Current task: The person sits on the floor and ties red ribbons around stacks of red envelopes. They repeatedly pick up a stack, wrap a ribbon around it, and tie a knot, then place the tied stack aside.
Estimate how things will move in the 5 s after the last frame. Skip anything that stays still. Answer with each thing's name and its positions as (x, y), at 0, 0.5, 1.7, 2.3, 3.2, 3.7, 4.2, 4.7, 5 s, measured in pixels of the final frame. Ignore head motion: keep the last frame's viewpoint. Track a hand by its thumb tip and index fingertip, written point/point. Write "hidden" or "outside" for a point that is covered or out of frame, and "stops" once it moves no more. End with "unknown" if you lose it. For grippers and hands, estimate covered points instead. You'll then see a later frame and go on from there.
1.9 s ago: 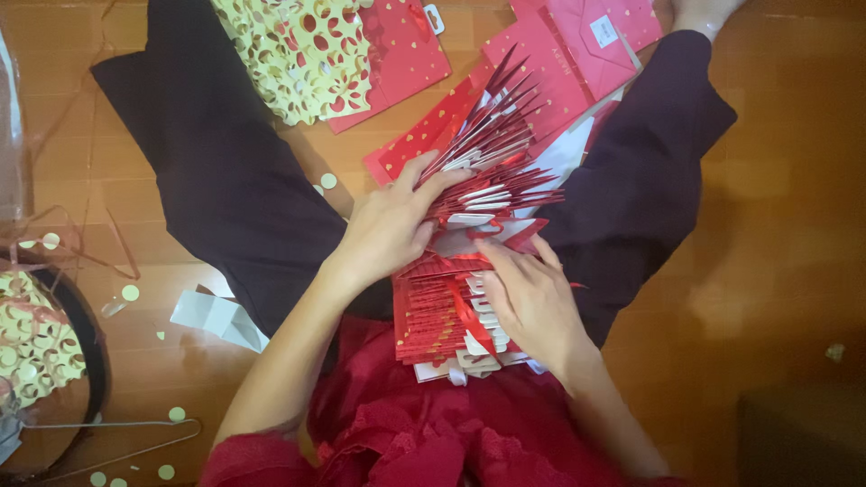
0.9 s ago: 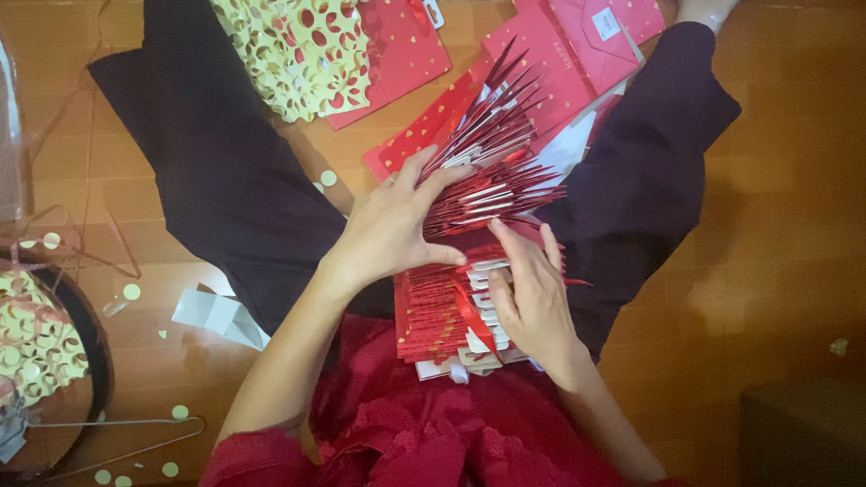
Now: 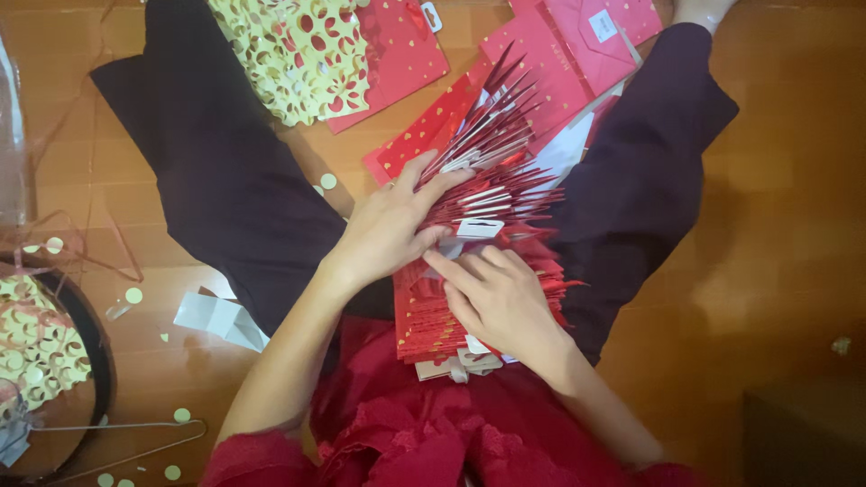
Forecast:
left hand: (442, 237)/(463, 172) (445, 229)/(462, 166) (440, 247)/(462, 167) (435, 224)/(461, 167) (471, 274)/(465, 165) (458, 255)/(471, 169) (445, 244)/(466, 170) stops
right hand: (449, 287)/(433, 251) (448, 273)/(445, 254) (507, 237)/(515, 222) (522, 225)/(523, 210) (510, 254)/(507, 215) (506, 242)/(515, 209) (516, 268)/(500, 249) (471, 284)/(456, 243) (464, 279)/(453, 251)

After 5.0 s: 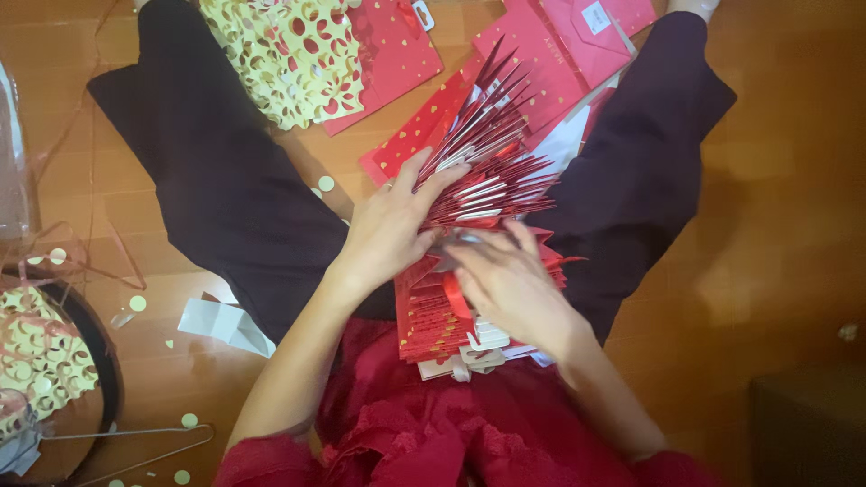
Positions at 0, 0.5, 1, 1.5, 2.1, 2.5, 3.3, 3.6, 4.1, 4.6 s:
stack of red gift bags: (471, 238) (472, 241) (472, 239) (471, 239) (474, 239) (474, 237) (476, 235) (475, 239) (474, 245) (474, 256)
left hand: (439, 236)/(461, 166) (438, 234)/(458, 165) (439, 230)/(460, 162) (440, 230)/(460, 161) (440, 231)/(460, 160) (438, 230)/(459, 159) (427, 239)/(429, 129) (422, 227)/(434, 161) (426, 236)/(443, 182) (437, 239)/(432, 144)
right hand: (462, 276)/(451, 248) (492, 287)/(474, 267) (475, 297)/(448, 271) (503, 263)/(489, 239) (533, 262)/(523, 234) (472, 297)/(486, 225) (458, 297)/(455, 243) (461, 296)/(452, 235) (471, 243)/(479, 139) (463, 237)/(463, 178)

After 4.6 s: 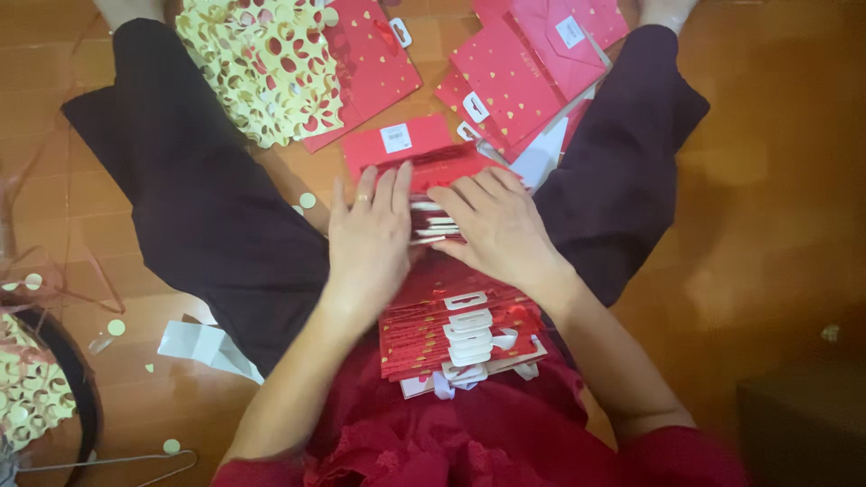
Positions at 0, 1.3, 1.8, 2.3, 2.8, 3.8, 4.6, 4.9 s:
stack of red gift bags: (451, 268) (459, 288) (456, 288) (446, 278) (445, 276) (460, 280) (459, 260) (455, 253)
red gift bag with barcode sticker: (396, 142) (396, 142) (396, 142) (398, 154) (384, 67) (457, 184) hidden hidden
left hand: (414, 252)/(403, 157) (412, 286)/(451, 225) (429, 286)/(444, 259) (436, 290)/(450, 260) (434, 294)/(448, 265) (432, 272)/(457, 235) (425, 228)/(445, 165) (419, 223)/(451, 145)
right hand: (439, 249)/(436, 191) (446, 179)/(432, 198) (446, 177)/(444, 164) (431, 177)/(434, 128) (464, 33)/(455, 27) (436, 179)/(425, 174) (476, 156)/(453, 159) (542, 150)/(537, 138)

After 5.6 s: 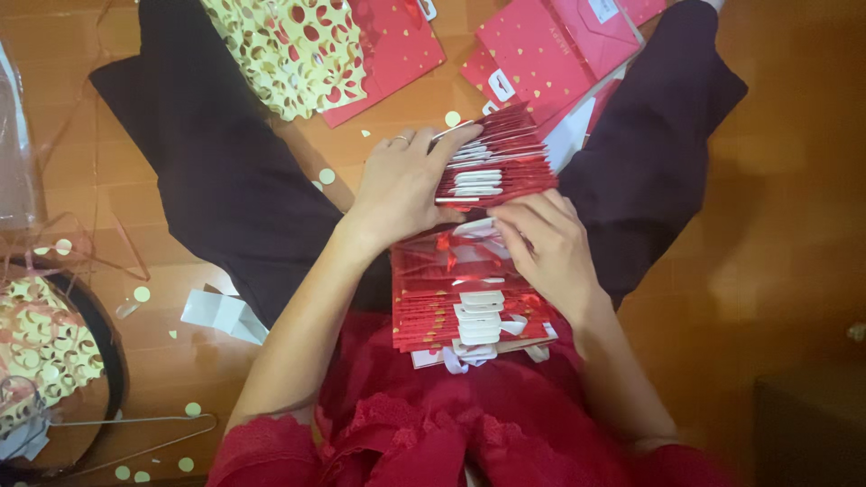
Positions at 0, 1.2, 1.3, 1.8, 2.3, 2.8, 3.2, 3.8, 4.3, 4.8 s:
left hand: (462, 217)/(474, 125) (457, 212)/(467, 112) (456, 210)/(464, 111) (474, 221)/(466, 120) (469, 237)/(464, 123) (460, 225)/(464, 119) (466, 242)/(463, 117) (453, 246)/(469, 125) (447, 217)/(467, 119) (448, 211)/(464, 115)
right hand: (499, 226)/(497, 215) (490, 230)/(506, 206) (496, 274)/(503, 243) (496, 239)/(506, 223) (498, 212)/(509, 198) (478, 280)/(488, 247) (493, 268)/(500, 251) (498, 265)/(495, 249) (498, 274)/(502, 257) (499, 296)/(513, 234)

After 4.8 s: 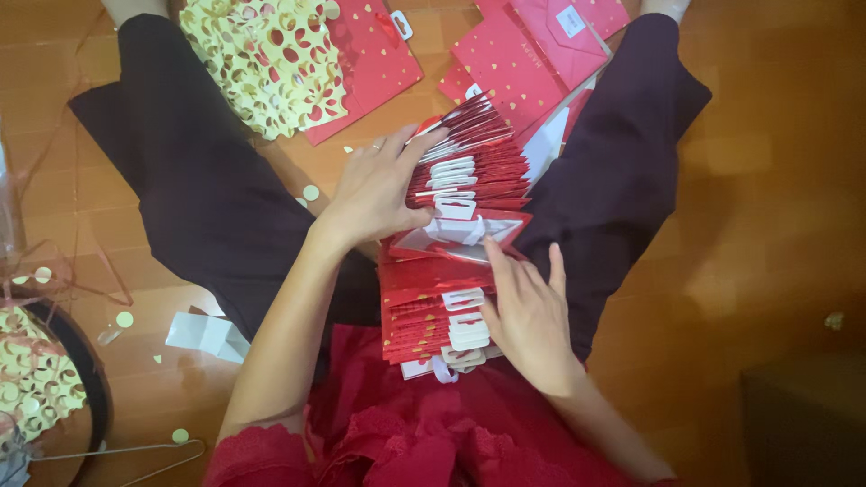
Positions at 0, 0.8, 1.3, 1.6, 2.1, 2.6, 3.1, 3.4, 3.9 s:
left hand: (428, 221)/(439, 129) (429, 222)/(438, 129) (427, 221)/(438, 131) (453, 230)/(436, 126) (431, 218)/(433, 124) (448, 244)/(433, 124) (435, 241)/(433, 126) (436, 233)/(434, 127) (435, 226)/(434, 127)
right hand: (482, 302)/(492, 240) (477, 293)/(467, 236) (465, 255)/(455, 213) (466, 217)/(469, 177) (486, 335)/(472, 258) (479, 250)/(490, 214) (506, 245)/(519, 227) (497, 265)/(500, 252) (480, 321)/(476, 273)

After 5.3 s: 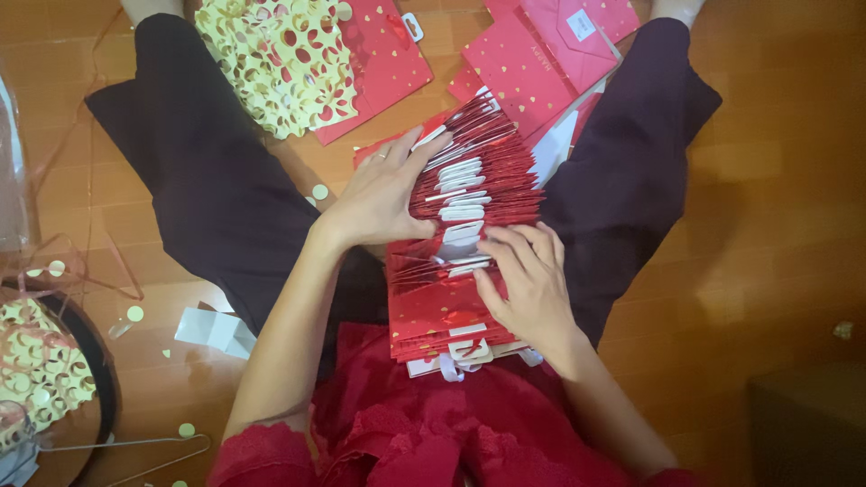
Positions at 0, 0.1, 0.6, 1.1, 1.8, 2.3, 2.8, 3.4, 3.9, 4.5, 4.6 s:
left hand: (434, 234)/(445, 131) (444, 242)/(444, 132) (433, 230)/(443, 130) (433, 231)/(443, 133) (432, 233)/(444, 136) (432, 235)/(444, 136) (434, 229)/(445, 134) (447, 240)/(445, 138) (432, 244)/(446, 133) (435, 234)/(445, 129) (451, 244)/(445, 132)
right hand: (479, 273)/(484, 245) (477, 264)/(483, 236) (483, 264)/(507, 242) (487, 279)/(504, 268) (498, 324)/(481, 302) (510, 302)/(500, 292) (522, 296)/(515, 279) (505, 249)/(501, 239) (493, 255)/(500, 221) (495, 278)/(501, 218) (494, 251)/(506, 214)

